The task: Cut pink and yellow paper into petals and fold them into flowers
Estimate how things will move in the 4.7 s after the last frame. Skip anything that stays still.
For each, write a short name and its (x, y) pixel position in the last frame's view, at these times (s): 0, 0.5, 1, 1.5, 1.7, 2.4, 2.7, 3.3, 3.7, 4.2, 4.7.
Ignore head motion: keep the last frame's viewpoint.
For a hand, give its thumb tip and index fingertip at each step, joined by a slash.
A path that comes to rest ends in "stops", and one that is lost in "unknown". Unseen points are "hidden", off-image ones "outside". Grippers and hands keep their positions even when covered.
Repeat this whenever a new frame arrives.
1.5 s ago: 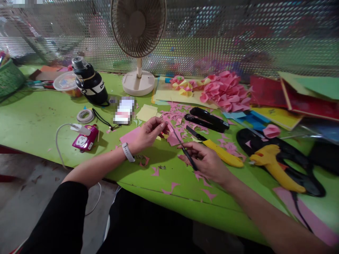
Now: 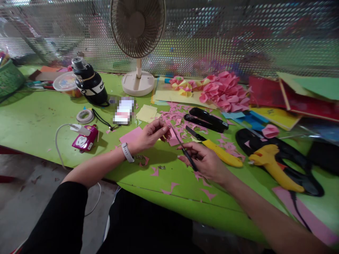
black-handled scissors: (183, 147) (184, 148) (184, 148) (185, 149) (186, 150) (199, 136) (202, 136) (199, 140) (201, 140) (214, 133) (218, 137)
small pink paper piece: (169, 128) (169, 128) (169, 128) (172, 129) (172, 130) (178, 139) (177, 138) (176, 136) (169, 134) (164, 130) (161, 130)
left hand: (171, 128)/(168, 132) (173, 131)/(170, 135) (174, 133)/(171, 137) (174, 133)/(171, 138) (174, 133)/(171, 137) (179, 140)/(176, 142) (180, 139)/(178, 139) (177, 136)/(173, 138) (173, 136)/(169, 138) (165, 134)/(162, 133) (160, 133)/(161, 130)
right hand: (177, 160)/(175, 152) (177, 160)/(176, 152) (178, 160)/(175, 150) (177, 161)/(175, 152) (178, 161)/(177, 152) (184, 147)/(192, 129) (187, 145)/(193, 127) (185, 148)/(186, 134) (193, 145)/(191, 141) (215, 138)/(220, 136) (228, 138)/(226, 136)

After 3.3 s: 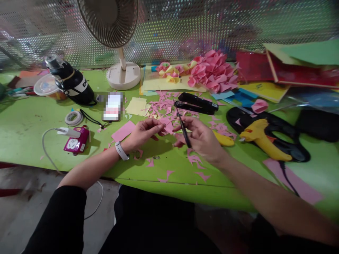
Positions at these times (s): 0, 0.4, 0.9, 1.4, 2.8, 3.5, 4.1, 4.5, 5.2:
black-handled scissors: (183, 127) (186, 126) (202, 117) (207, 121) (204, 121) stops
small pink paper piece: (164, 126) (158, 125) (153, 122) (151, 123) (165, 131) (165, 132) (166, 131) (167, 130) (167, 125)
left hand: (165, 126)/(163, 129) (162, 127)/(159, 129) (155, 126)/(153, 125) (150, 126)/(151, 122) (165, 134)/(168, 125) (164, 134)/(164, 131) (165, 132)/(164, 131) (165, 131)/(165, 130) (162, 125)/(162, 123)
right hand: (174, 137)/(175, 122) (183, 133)/(181, 128) (204, 122)/(209, 120) (217, 121)/(216, 118) (166, 135)/(164, 132) (165, 139)/(165, 136) (163, 139)/(162, 136) (165, 129)/(167, 130) (167, 125)/(170, 126)

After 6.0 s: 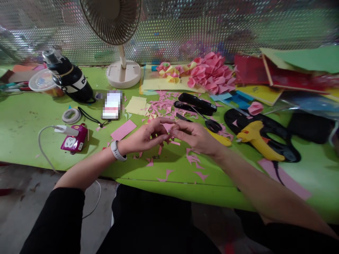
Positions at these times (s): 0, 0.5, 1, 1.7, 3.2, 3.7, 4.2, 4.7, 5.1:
small pink paper piece: (170, 131) (170, 119) (169, 123) (167, 122) (161, 122) (163, 125) (163, 124) (167, 120) (165, 119)
thin wooden toothpick: hidden hidden hidden hidden (165, 117) (170, 113) (175, 108) (182, 102) (173, 118)
left hand: (169, 138)/(175, 124) (163, 125)/(165, 114) (171, 130)/(174, 134) (165, 124)/(166, 124) (163, 123)/(161, 127) (166, 134)/(165, 135) (166, 133)/(166, 136) (167, 129)/(168, 131) (161, 122)/(165, 126)
right hand: (169, 132)/(169, 139) (174, 119)/(173, 126) (178, 121)/(177, 125) (173, 125)/(172, 130) (168, 120)/(159, 107) (162, 127)/(162, 130) (163, 127)/(165, 130) (174, 112)/(177, 118) (174, 122)/(167, 109)

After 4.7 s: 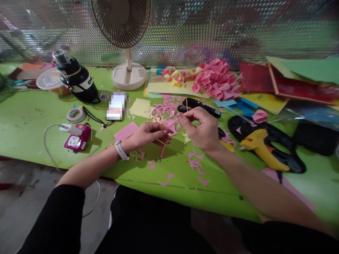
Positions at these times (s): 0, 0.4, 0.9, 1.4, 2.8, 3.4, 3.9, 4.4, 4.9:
small pink paper piece: (172, 123) (169, 123) (168, 123) (167, 127) (166, 126) (166, 127) (163, 126) (166, 125) (167, 125)
thin wooden toothpick: (187, 107) (177, 122) (175, 125) (172, 126) (169, 120) (169, 121) hidden hidden hidden
left hand: (171, 133)/(171, 135) (165, 125)/(169, 129) (166, 125)/(170, 126) (168, 127)/(168, 130) (167, 128)/(165, 127) (166, 127)/(163, 127) (166, 127)/(162, 128) (167, 129)/(167, 127) (168, 130)/(167, 127)
right hand: (179, 116)/(181, 122) (179, 126)/(173, 112) (173, 128)/(166, 127) (171, 131)/(163, 129) (166, 131)/(163, 133) (165, 132)/(161, 131) (164, 132)/(161, 131) (166, 133)/(161, 134) (167, 131)/(163, 132)

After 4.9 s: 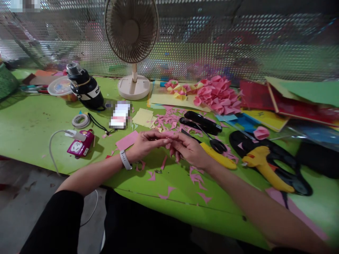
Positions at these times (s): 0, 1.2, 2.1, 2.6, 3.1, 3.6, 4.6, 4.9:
thin wooden toothpick: hidden (170, 141) (174, 137) (176, 134) (176, 136) (175, 132) hidden hidden
left hand: (170, 142)/(169, 139) (166, 134)/(164, 140) (172, 140)/(173, 140) (166, 134)/(169, 134) (169, 140)/(171, 137) (170, 141)/(173, 136) (171, 139)/(170, 138) (170, 137)/(167, 139)
right hand: (169, 142)/(165, 143) (171, 144)/(164, 140) (176, 133)/(175, 133) (176, 138)/(172, 136) (174, 140)/(168, 138) (173, 142)/(166, 140) (169, 144)/(165, 146) (169, 143)/(163, 142)

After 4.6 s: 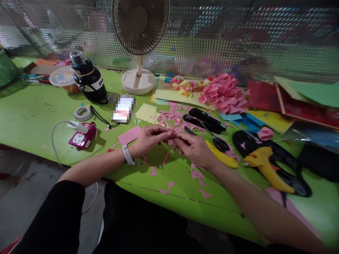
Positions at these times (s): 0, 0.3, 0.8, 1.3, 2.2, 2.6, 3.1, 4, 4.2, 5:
small pink paper piece: (174, 135) (174, 134) (174, 134) (175, 135) (173, 133) (174, 134) (175, 133) (175, 136) (175, 137) (158, 115)
left hand: (175, 134)/(174, 133) (174, 132)/(170, 134) (173, 135)/(173, 134) (174, 136)/(176, 134) (174, 137)/(170, 137) (174, 136)/(173, 135) (174, 138)/(175, 136) (174, 140)/(171, 139) (174, 140)/(166, 140) (159, 120)/(155, 122)
right hand: (172, 139)/(167, 142) (173, 139)/(166, 138) (173, 140)/(167, 137) (174, 141)/(169, 139) (171, 142)/(167, 140) (170, 142)/(166, 140) (172, 141)/(169, 141) (172, 142)/(167, 142) (171, 142)/(166, 142) (166, 102)/(169, 98)

